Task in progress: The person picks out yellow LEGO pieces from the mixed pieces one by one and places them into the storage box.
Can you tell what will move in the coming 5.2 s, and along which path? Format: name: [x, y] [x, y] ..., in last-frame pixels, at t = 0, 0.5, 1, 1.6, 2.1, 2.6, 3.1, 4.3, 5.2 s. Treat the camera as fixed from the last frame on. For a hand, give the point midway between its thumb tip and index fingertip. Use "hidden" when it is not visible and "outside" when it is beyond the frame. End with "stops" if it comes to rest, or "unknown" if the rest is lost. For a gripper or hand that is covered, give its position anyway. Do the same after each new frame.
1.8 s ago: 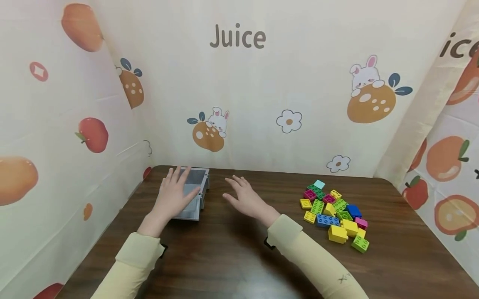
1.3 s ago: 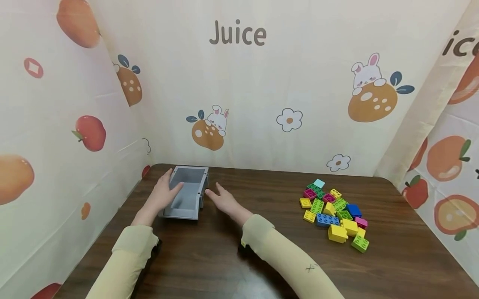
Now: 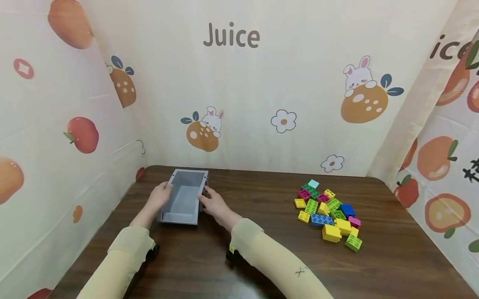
gray plastic storage box: [184, 197] [190, 199] [196, 202] [207, 205] [217, 208] [225, 210] [236, 213] [260, 213] [263, 213]
left hand: [168, 184] [175, 187] [181, 190] [191, 194] [201, 197] [209, 199] [219, 201] [242, 201] [248, 193]
right hand: [200, 191] [206, 195] [212, 197] [223, 200] [234, 202] [244, 204] [254, 206] [278, 207] [282, 208]

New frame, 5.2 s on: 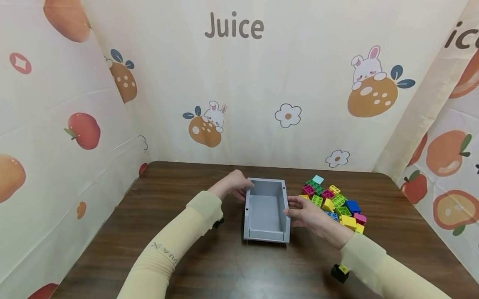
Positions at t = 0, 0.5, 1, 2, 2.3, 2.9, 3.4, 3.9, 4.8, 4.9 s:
small flat yellow LEGO piece: [308, 213] [308, 213] [308, 213] [308, 213] [308, 213] [307, 212] [306, 213] [306, 213] [304, 192] [302, 190]
right hand: [286, 205] [287, 205] [302, 199] [306, 204] [304, 210] [305, 214] [305, 216] [304, 215] [301, 195] [299, 193]

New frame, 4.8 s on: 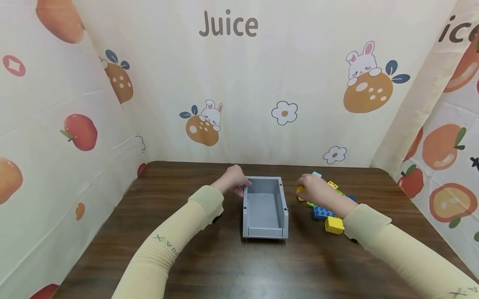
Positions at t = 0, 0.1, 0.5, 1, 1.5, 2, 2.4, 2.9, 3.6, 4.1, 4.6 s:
small flat yellow LEGO piece: [301, 189] [299, 187] [286, 183] [273, 186] [263, 191] [258, 197] [256, 200] [255, 203] stops
right hand: [298, 192] [296, 190] [282, 187] [268, 189] [259, 196] [254, 202] [253, 204] [252, 208] [252, 211] [252, 211] [253, 205]

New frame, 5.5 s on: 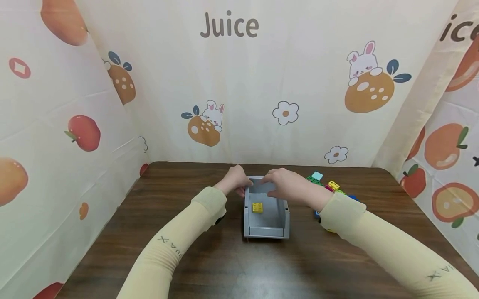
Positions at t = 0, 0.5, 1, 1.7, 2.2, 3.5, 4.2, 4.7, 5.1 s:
right hand: [264, 192] [278, 182] [303, 179] [326, 200] [332, 214] [332, 224] [332, 224] [333, 221] [332, 214]

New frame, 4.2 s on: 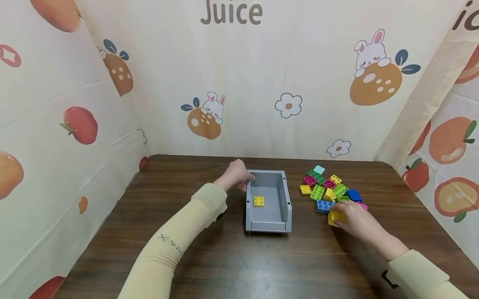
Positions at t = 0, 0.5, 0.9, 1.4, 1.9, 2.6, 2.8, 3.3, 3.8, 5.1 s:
large yellow LEGO brick: [337, 218] [337, 216] [338, 210] [334, 199] [326, 190] [304, 179] [300, 178] [287, 177] [277, 180] [265, 188]
right hand: [335, 219] [336, 216] [335, 209] [332, 199] [323, 189] [302, 179] [297, 178] [282, 177] [272, 179] [262, 188]

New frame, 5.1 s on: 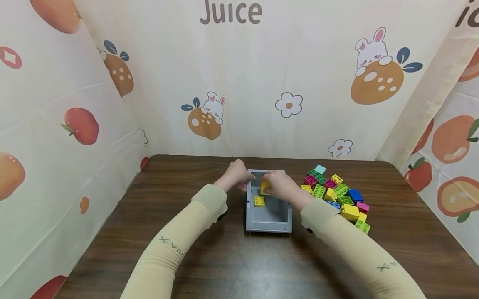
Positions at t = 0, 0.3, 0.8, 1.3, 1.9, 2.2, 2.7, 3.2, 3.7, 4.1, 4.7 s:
right hand: [262, 188] [261, 190] [261, 191] [261, 190] [265, 185] [273, 179] [287, 173] [297, 183] [302, 189] stops

